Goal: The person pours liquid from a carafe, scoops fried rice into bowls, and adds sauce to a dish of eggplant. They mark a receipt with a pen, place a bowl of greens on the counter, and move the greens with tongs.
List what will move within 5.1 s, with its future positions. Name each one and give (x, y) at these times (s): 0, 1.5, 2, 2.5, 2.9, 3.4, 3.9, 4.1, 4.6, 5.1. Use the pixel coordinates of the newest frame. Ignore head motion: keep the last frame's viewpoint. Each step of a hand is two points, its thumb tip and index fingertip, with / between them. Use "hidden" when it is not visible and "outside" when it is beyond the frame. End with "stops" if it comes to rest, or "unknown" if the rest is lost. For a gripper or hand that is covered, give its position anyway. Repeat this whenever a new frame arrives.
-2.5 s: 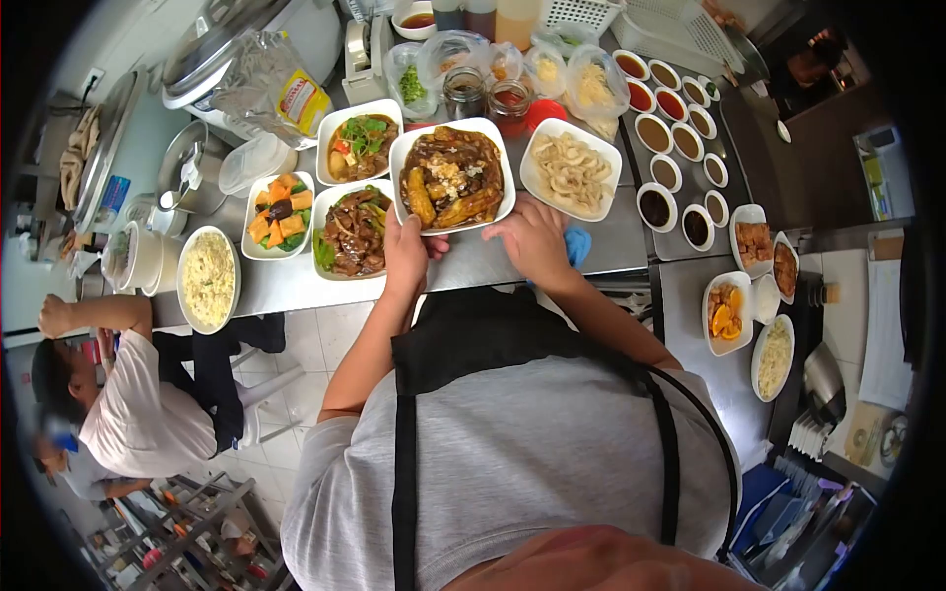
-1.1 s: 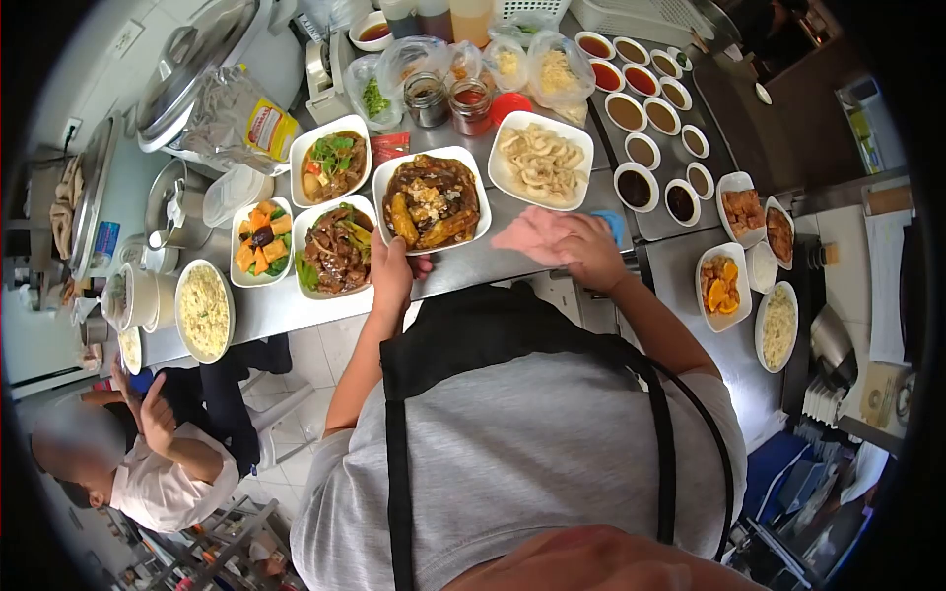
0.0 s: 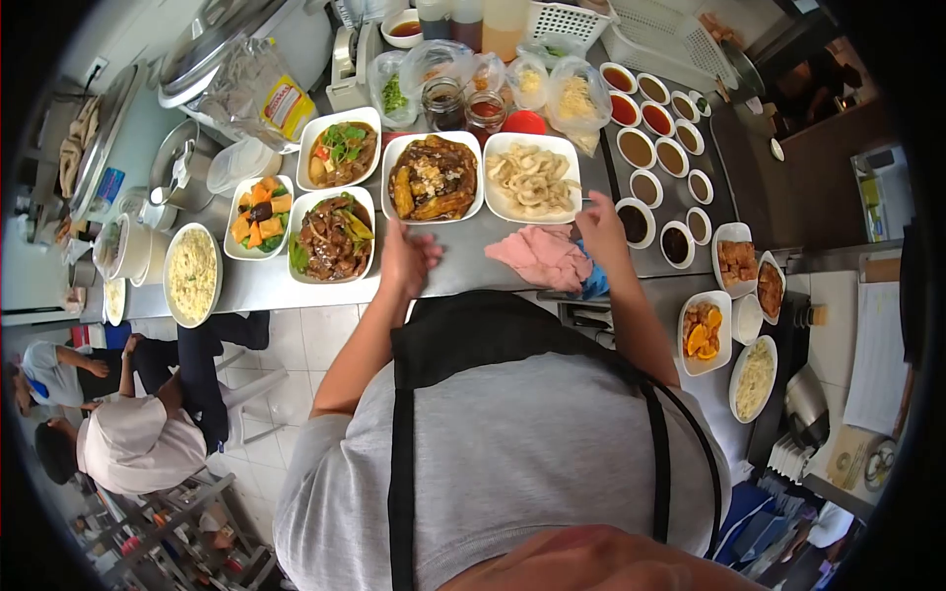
white paper receipt: hidden hidden hidden hidden hidden hidden outside (373, 94) (156, 340) (171, 330)
left hand: (400, 219)/(419, 224) (400, 313)/(413, 325) (70, 324)/(63, 317) (143, 346)/(141, 341) (205, 326)/(202, 321) (333, 338)/(326, 338) (371, 291)/(355, 273) (395, 177)/(346, 136) (154, 350)/(150, 327) (167, 336)/(169, 311)
right hand: (580, 218)/(587, 199) (528, 317)/(530, 312) (571, 436)/(575, 440) (540, 375)/(554, 371) (788, 48)/(785, 41) unknown

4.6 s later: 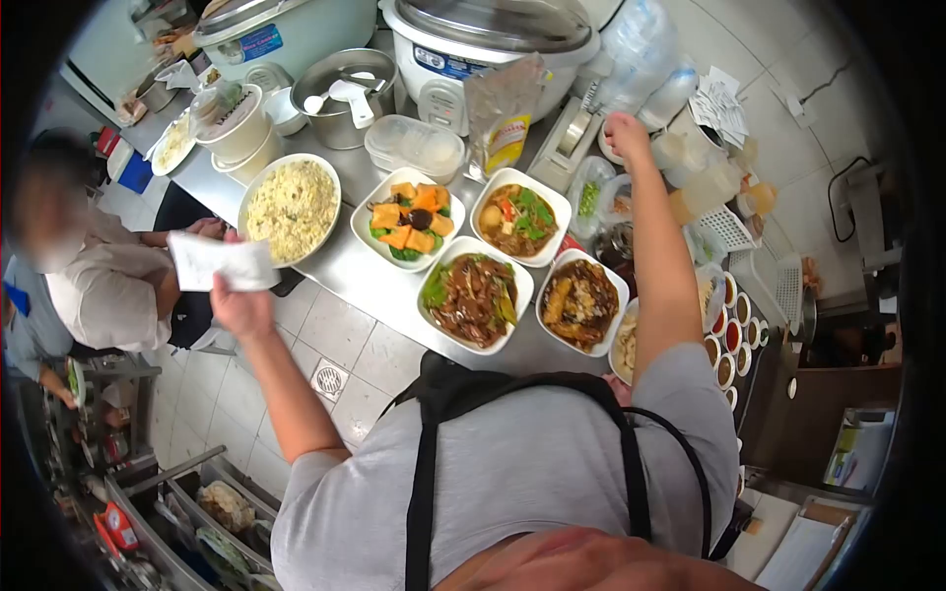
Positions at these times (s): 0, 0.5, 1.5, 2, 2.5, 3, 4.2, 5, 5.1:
white paper receipt: (222, 262) (229, 247) (549, 340) (630, 366) (644, 347) (634, 353) (624, 365) stops
black pen with clear cap: hidden hidden hidden (738, 404) (656, 476) (628, 463) (673, 429) (633, 460) (629, 459)
left hand: (215, 272)/(220, 240) (222, 251)/(238, 225) (541, 357)/(556, 338) (625, 378)/(639, 355) (637, 361)/(653, 347) (626, 364)/(645, 347) (620, 372)/(638, 352) (622, 361)/(640, 338) (622, 358)/(641, 339)
right hand: (606, 116)/(606, 116) (609, 93)/(610, 100) (576, 335)/(593, 321) (741, 405)/(745, 385) (643, 461)/(667, 461) (612, 441)/(631, 447) (663, 406)/(682, 406) (617, 437)/(636, 445) (612, 436)/(632, 443)

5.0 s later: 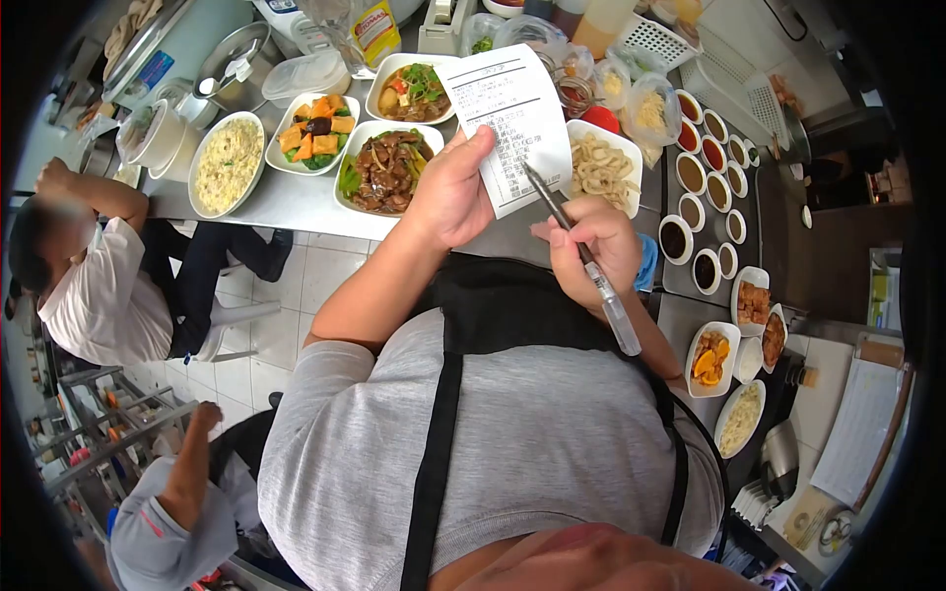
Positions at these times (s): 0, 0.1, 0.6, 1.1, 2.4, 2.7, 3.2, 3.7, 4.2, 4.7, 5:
white paper receipt: (507, 127) (507, 129) (524, 123) (576, 135) (535, 130) (526, 129) (517, 128) (521, 130) (524, 132) stops
black pen with clear cap: (582, 256) (578, 257) (573, 284) (609, 295) (594, 247) (576, 250) (560, 247) (580, 248) (565, 245) (619, 206) (605, 210)
left hand: (487, 122)/(520, 107) (487, 121)/(521, 107) (490, 129)/(527, 121) (561, 126)/(572, 134) (514, 117)/(549, 111) (502, 119)/(538, 111) (495, 121)/(530, 110) unknown
right hand: (549, 232)/(573, 230) (543, 233)/(567, 231) (542, 239)/(563, 241) (604, 262)/(617, 269) (565, 224)/(578, 217) (545, 225)/(562, 217) (533, 223)/(544, 216) (555, 217)/(565, 213) (541, 217)/(552, 212) (591, 176)/(618, 165) (576, 174)/(598, 165)

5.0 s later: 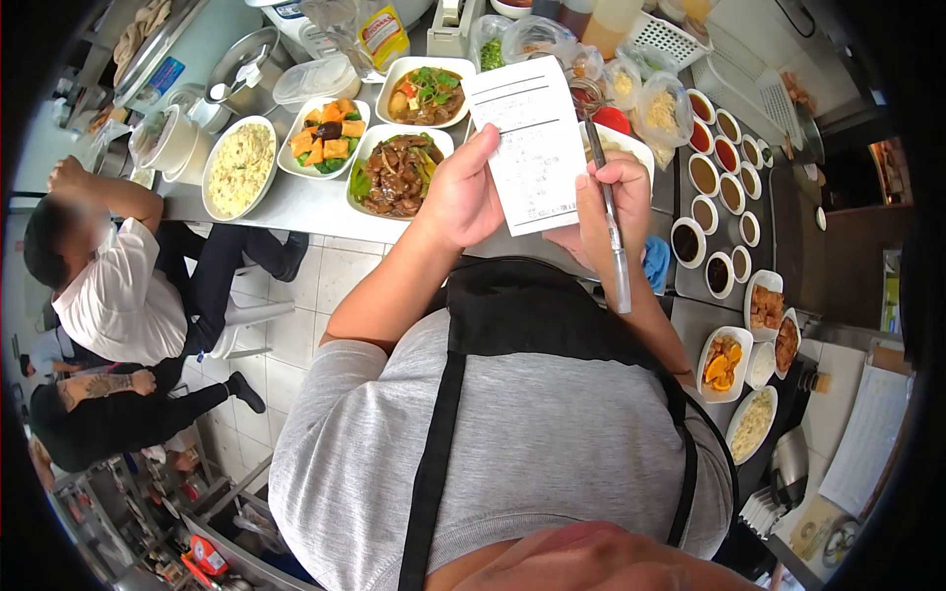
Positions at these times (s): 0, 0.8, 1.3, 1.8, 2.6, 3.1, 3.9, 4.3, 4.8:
white paper receipt: (528, 143) (546, 141) (567, 151) (576, 151) (574, 153) (510, 138) (393, 109) stops
black pen with clear cap: (610, 216) (578, 253) (588, 260) (595, 265) (601, 264) (649, 175) (454, 130) (502, 116) (593, 12)
left hand: (491, 121)/(536, 111) (517, 127)/(554, 116) (538, 134)/(575, 130) (545, 134)/(585, 136) (548, 137)/(582, 135) (492, 143)/(517, 110) (384, 133)/(393, 80) stops
right hand: (581, 178)/(604, 170) (549, 228)/(561, 223) (563, 236)/(572, 231) (577, 237)/(585, 234) (579, 231)/(590, 228) (629, 155)/(632, 121) (421, 133)/(432, 115) (468, 107)/(480, 95) outside

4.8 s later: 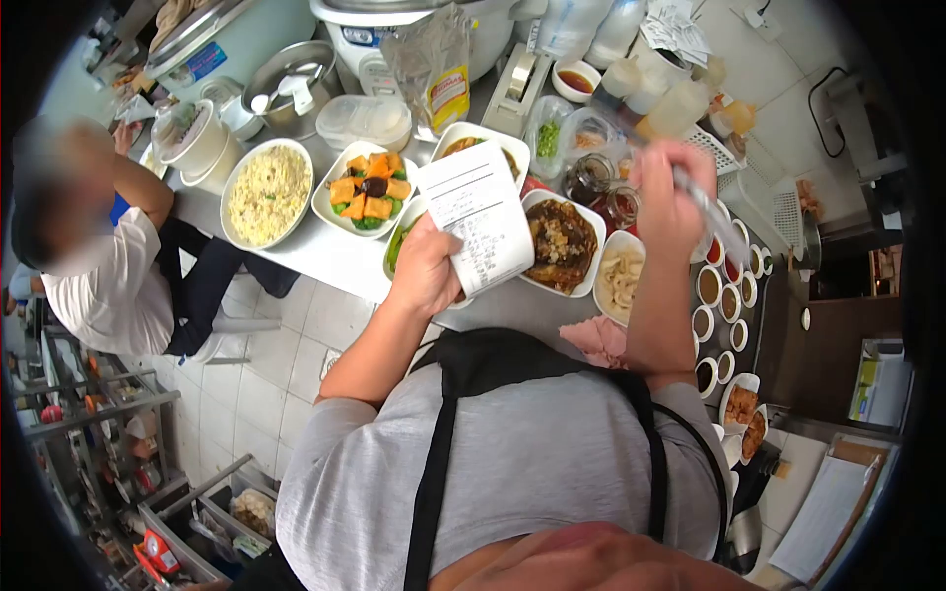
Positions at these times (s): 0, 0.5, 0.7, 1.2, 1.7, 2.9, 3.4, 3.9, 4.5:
white paper receipt: (476, 216) (394, 196) (390, 191) (470, 115) (876, 167) hidden hidden hidden hidden
black pen with clear cap: (698, 199) (565, 36) (563, 34) hidden hidden hidden hidden hidden hidden
white square dish of leafy greens: hidden hidden hidden (643, 553) (643, 553) (643, 553) (643, 553) (643, 553) (676, 516)
left hand: (463, 246)/(479, 186) (383, 223)/(380, 185) (381, 218)/(377, 181) (459, 135)/(453, 100) (711, 186)/(695, 155) unknown
right hand: (646, 153)/(654, 152) (560, 29)/(570, 36) (557, 31)/(566, 37) (552, 63)/(543, 70) unknown

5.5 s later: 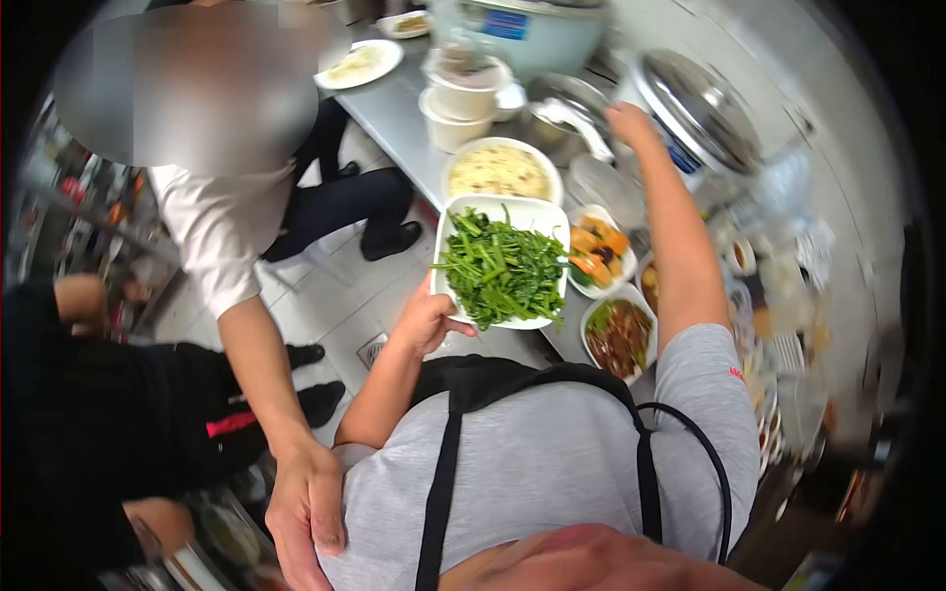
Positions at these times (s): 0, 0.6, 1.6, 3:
white square dish of leafy greens: (501, 264) (492, 246) (463, 211) (491, 221)
long dark tongs: hidden (599, 109) (617, 162) (619, 246)
left hand: (454, 310)/(463, 260) (458, 295)/(456, 250) (435, 259)/(430, 223) (462, 267)/(464, 227)
right hand: (606, 114)/(611, 119) (629, 120)/(634, 127) (646, 183)/(636, 158) (677, 259)/(666, 241)

